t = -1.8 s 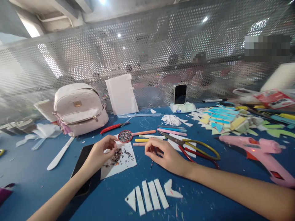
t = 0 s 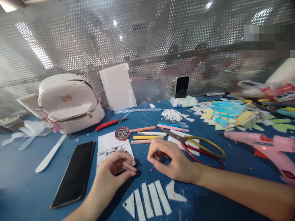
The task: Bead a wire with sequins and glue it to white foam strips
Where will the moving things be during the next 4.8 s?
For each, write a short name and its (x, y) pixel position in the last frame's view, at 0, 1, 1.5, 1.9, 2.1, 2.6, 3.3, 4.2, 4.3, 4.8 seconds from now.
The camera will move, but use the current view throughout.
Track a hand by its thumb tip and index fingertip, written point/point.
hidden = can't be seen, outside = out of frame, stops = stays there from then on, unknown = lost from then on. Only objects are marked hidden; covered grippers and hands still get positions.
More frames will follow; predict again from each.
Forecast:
right hand: (151, 157)/(153, 162) (151, 157)/(153, 162) (151, 157)/(153, 161) (151, 156)/(153, 161) (151, 156)/(152, 161) (149, 156)/(150, 160) (148, 157)/(148, 161) (146, 164)/(145, 166) (146, 165)/(144, 168) (143, 173)/(142, 172)

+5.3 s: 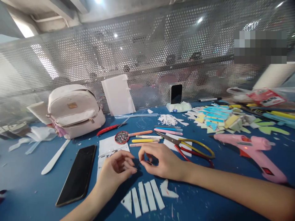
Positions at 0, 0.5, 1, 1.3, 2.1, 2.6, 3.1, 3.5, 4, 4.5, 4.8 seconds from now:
thin wire beaded with sequins: (150, 163) (140, 165) (140, 166) (140, 166) hidden hidden hidden (138, 169) (138, 165) stops
left hand: (137, 170)/(133, 159) (135, 172)/(134, 163) (137, 172)/(135, 163) (136, 171)/(135, 162) (138, 172)/(132, 157) (134, 170)/(132, 160) (133, 174)/(133, 168) (132, 172)/(131, 166) (131, 172)/(130, 164) (130, 171)/(128, 160) (130, 171)/(126, 156)
right hand: (144, 162)/(143, 164) (146, 159)/(140, 165) (139, 173)/(138, 172) (143, 164)/(142, 164) (139, 173)/(139, 173) (145, 164)/(142, 163) (140, 169)/(139, 171) (140, 164)/(144, 165) (141, 158)/(145, 161) stops

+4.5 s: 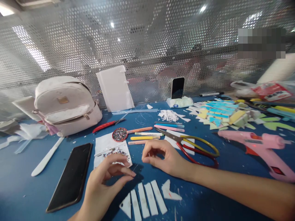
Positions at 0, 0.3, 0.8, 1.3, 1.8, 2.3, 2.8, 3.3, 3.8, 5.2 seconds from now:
left hand: (129, 174)/(126, 162) (129, 173)/(124, 157) (127, 172)/(124, 156) (128, 171)/(124, 157) (128, 172)/(124, 157) (129, 173)/(124, 158) (129, 172)/(124, 157) (128, 172)/(125, 157) (128, 171)/(125, 157) (133, 173)/(134, 158)
right hand: (143, 159)/(145, 162) (142, 159)/(145, 162) (143, 160)/(146, 162) (143, 160)/(147, 162) (143, 161)/(146, 165) (143, 160)/(146, 164) (144, 159)/(146, 163) (144, 160)/(146, 164) (143, 164)/(146, 167) (141, 172)/(141, 172)

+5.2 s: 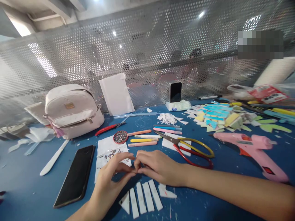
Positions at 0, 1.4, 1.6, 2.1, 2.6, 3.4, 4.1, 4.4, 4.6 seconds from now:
thin wire beaded with sequins: hidden (136, 166) (136, 166) (135, 166) (135, 166) (136, 167) (140, 164) (142, 163) (144, 162)
left hand: (132, 172)/(132, 158) (125, 169)/(123, 156) (124, 170)/(123, 156) (125, 168)/(123, 156) (125, 169)/(123, 156) (124, 171)/(124, 157) (132, 157)/(129, 146) (139, 142)/(142, 132) (140, 134)/(144, 126)
right hand: (139, 170)/(138, 171) (146, 162)/(146, 164) (146, 162)/(146, 164) (146, 162)/(146, 165) (146, 161)/(146, 164) (145, 164)/(145, 166) (141, 162)/(140, 164) (141, 159)/(140, 159) (141, 155)/(141, 155)

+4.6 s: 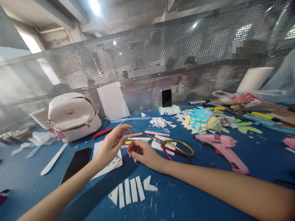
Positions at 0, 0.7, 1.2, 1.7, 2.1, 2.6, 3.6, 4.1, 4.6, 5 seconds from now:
left hand: (127, 134)/(131, 128) (127, 138)/(126, 147) (121, 119)/(122, 131) (130, 136)/(129, 145) (125, 141)/(125, 152) (95, 150)/(97, 152) (101, 154)/(102, 157) (102, 152)/(98, 155) (102, 154)/(102, 156) (101, 154)/(101, 157)
right hand: (129, 153)/(129, 153) (132, 141)/(129, 147) (132, 142)/(125, 151) (131, 143)/(128, 140) (132, 142)/(132, 144) (131, 143)/(132, 146) (130, 144)/(131, 147) stops

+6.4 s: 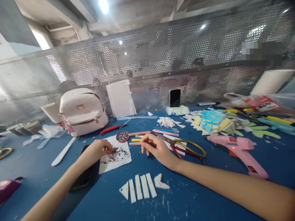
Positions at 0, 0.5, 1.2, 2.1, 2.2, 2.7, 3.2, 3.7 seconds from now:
left hand: (110, 150)/(112, 153) (111, 148)/(111, 150) (128, 157)/(126, 159) (131, 167)/(133, 171) (132, 167)/(133, 171) (131, 162)/(131, 168) (127, 158)/(125, 163) (126, 157)/(125, 162)
right hand: (141, 142)/(142, 145) (141, 142)/(142, 145) (140, 153)/(141, 156) (140, 151)/(141, 155) (140, 151)/(141, 155) (141, 151)/(141, 155) (142, 153)/(143, 157) (141, 153)/(142, 158)

